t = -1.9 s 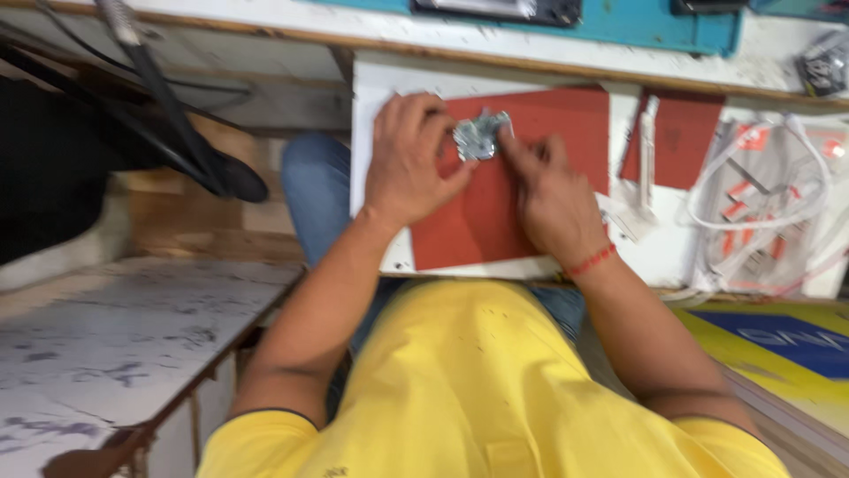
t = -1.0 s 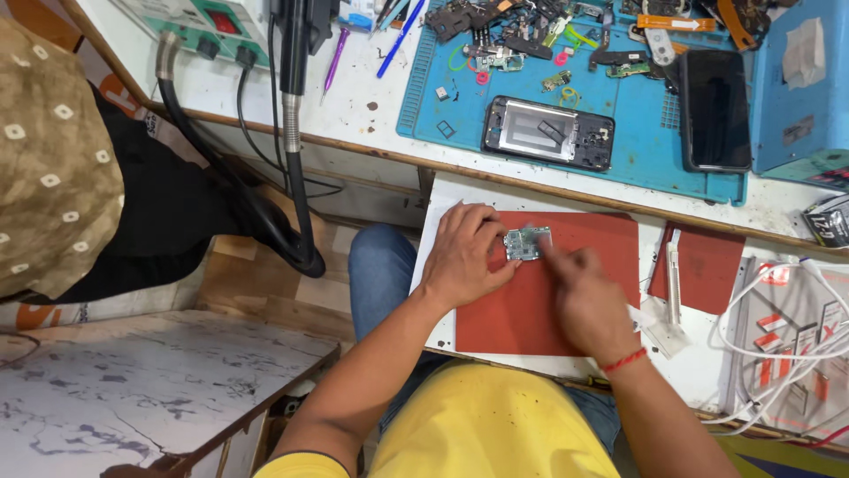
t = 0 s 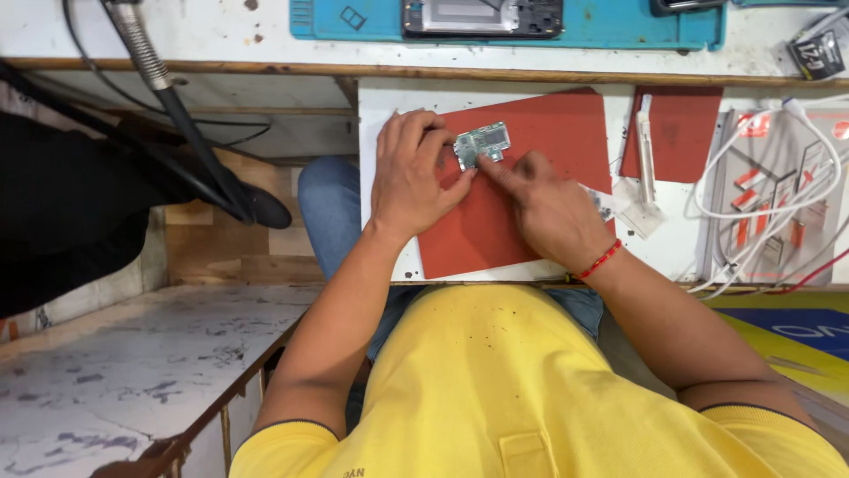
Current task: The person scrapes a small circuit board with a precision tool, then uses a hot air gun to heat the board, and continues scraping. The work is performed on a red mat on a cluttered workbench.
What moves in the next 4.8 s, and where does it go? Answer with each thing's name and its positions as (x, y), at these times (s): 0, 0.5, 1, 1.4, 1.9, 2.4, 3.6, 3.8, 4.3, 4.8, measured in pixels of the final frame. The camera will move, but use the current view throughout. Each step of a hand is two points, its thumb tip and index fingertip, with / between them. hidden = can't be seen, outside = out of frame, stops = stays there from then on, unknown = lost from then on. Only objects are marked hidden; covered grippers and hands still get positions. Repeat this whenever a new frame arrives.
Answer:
teal and purple toothbrush: (511, 182) (504, 183) (502, 186) (562, 148) (572, 143) stops
black hot air gun with hose: (129, 16) (129, 16) (129, 16) (129, 16) outside (407, 214) (402, 281) (400, 272) (370, 204) (377, 196)
left hand: (467, 175)/(450, 143) (465, 170)/(448, 137) (465, 170)/(448, 137) (472, 169)/(453, 134) outside (435, 211)/(435, 181) (461, 276)/(440, 223) (436, 270)/(439, 233) (389, 181)/(390, 151) (406, 183)/(402, 155)
right hand: (524, 188)/(492, 152) (525, 185)/(484, 146) (518, 183)/(480, 141) (561, 171)/(547, 127) (571, 173)/(581, 144) (492, 232)/(481, 182) (427, 289)/(423, 244) (452, 257)/(454, 217) (529, 163)/(534, 145) (499, 171)/(503, 123)

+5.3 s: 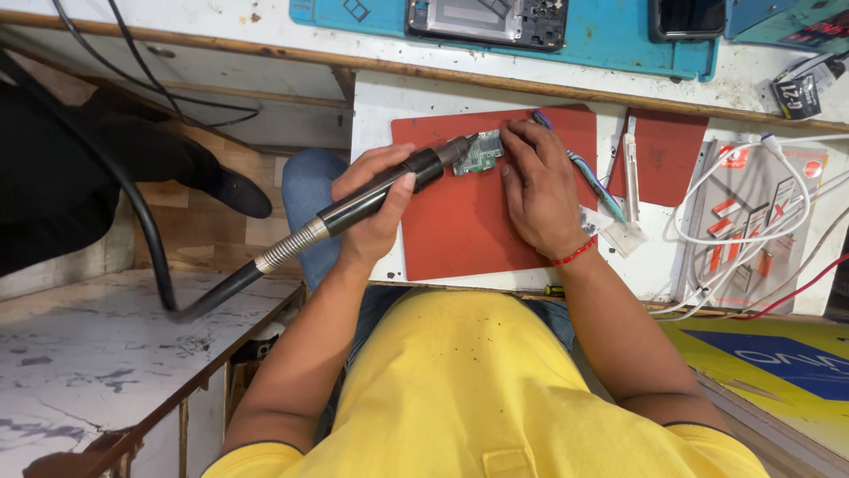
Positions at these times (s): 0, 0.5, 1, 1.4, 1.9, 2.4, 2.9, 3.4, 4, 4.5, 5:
small green circuit board: (479, 151) (473, 160) (471, 156) (470, 161) (476, 163) (472, 159) (472, 151) (463, 151) stops
black hot air gun with hose: (385, 193) (387, 201) (387, 199) (365, 195) (370, 199) (379, 206) (373, 214) stops
left hand: (416, 184)/(412, 160) (412, 187)/(411, 163) (415, 186)/(411, 164) (392, 186)/(393, 167) (397, 175)/(395, 159) (402, 185)/(400, 165) (397, 192)/(392, 172) (402, 205)/(392, 182) (398, 198)/(385, 178) (408, 204)/(395, 181) (404, 200)/(392, 177)
right hand: (507, 168)/(505, 133) (501, 165)/(499, 131) (501, 164)/(495, 130) (495, 170)/(488, 134) (498, 163)/(491, 127) (498, 166)/(492, 132) (500, 157)/(492, 123) (494, 156)/(485, 124) (491, 157)/(484, 123) (491, 160)/(486, 127) (492, 154)/(485, 119)

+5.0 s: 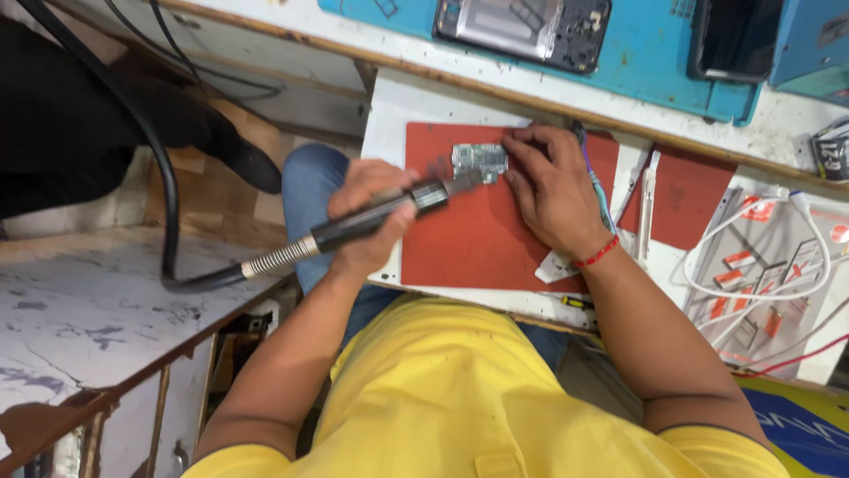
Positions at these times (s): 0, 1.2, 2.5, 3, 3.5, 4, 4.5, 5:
black hot air gun with hose: (382, 215) (379, 207) (373, 208) (383, 218) (375, 216) (374, 218) (377, 215) (364, 201)
left hand: (415, 207)/(406, 182) (410, 199)/(405, 180) (413, 205)/(401, 179) (417, 211)/(408, 183) (408, 204)/(398, 177) (407, 208)/(398, 182) (413, 212)/(402, 181) (401, 197)/(390, 177)

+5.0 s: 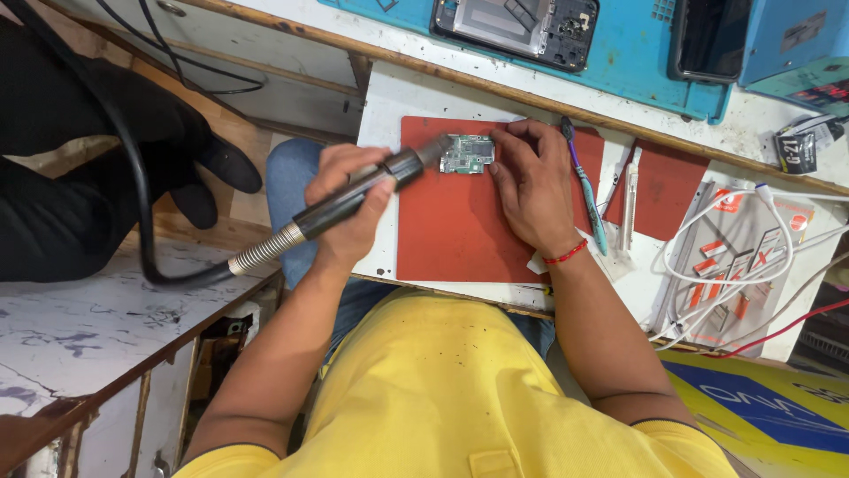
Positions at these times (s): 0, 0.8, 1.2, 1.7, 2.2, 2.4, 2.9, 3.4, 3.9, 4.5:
black hot air gun with hose: (361, 194) (362, 198) (363, 193) (365, 196) (356, 200) (359, 195) (366, 204) (369, 203) (371, 205) (379, 208)
left hand: (398, 189)/(387, 169) (399, 188)/(387, 164) (401, 187)/(388, 165) (404, 189)/(391, 164) (392, 186)/(382, 165) (394, 187)/(385, 163) (402, 191)/(392, 169) (406, 191)/(395, 168) (407, 196)/(395, 171) (413, 203)/(402, 173)

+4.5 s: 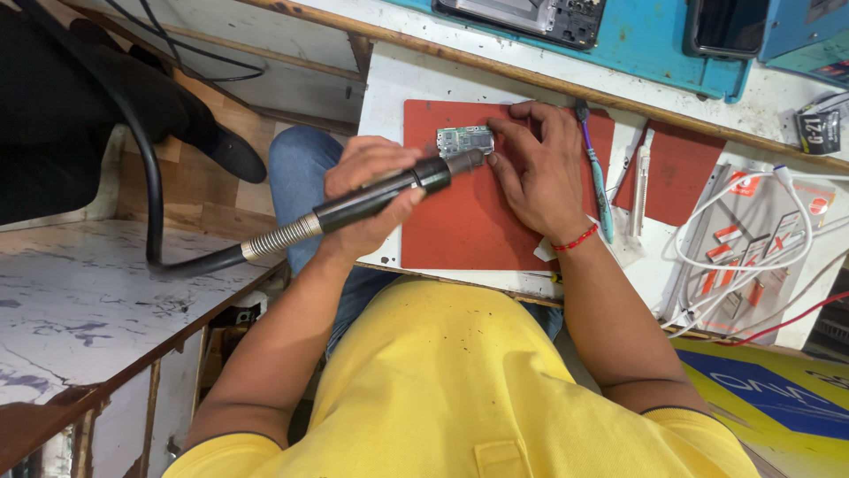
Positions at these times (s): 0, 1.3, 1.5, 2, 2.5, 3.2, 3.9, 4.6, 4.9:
black hot air gun with hose: (385, 194) (383, 201) (378, 195) (372, 194) (370, 193) (357, 188) (364, 188) (389, 196) (384, 182)
left hand: (419, 188)/(408, 158) (418, 190)/(404, 162) (413, 184)/(401, 158) (408, 180)/(395, 154) (406, 177)/(391, 156) (391, 169)/(380, 154) (402, 174)/(389, 151) (421, 184)/(408, 157) (421, 178)/(408, 152)
right hand: (492, 159)/(492, 127) (500, 158)/(500, 123) (500, 158)/(500, 123) (507, 152)/(509, 118) (505, 153)/(508, 119) (505, 153)/(507, 119) (504, 153)/(507, 119) (500, 159)/(504, 124) (496, 162)/(500, 128)

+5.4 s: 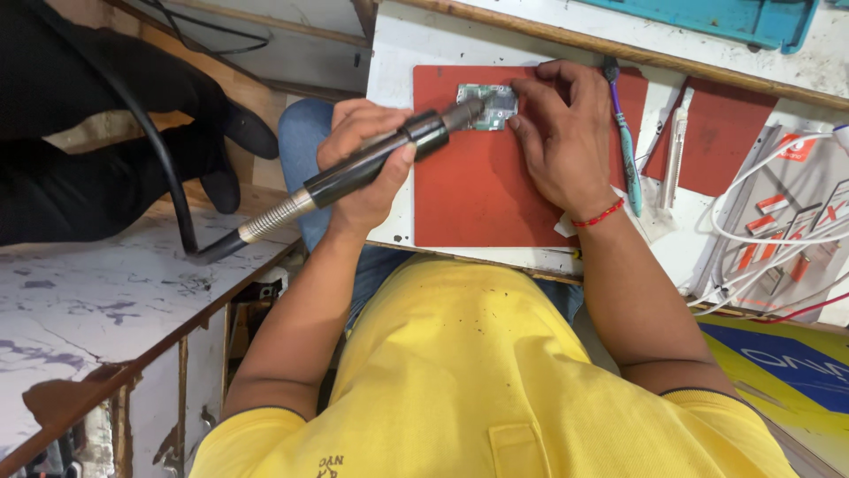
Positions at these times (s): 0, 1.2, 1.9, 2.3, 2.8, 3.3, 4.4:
black hot air gun with hose: (379, 159) (380, 176) (380, 167) (377, 161) (370, 158) (377, 156) (374, 168)

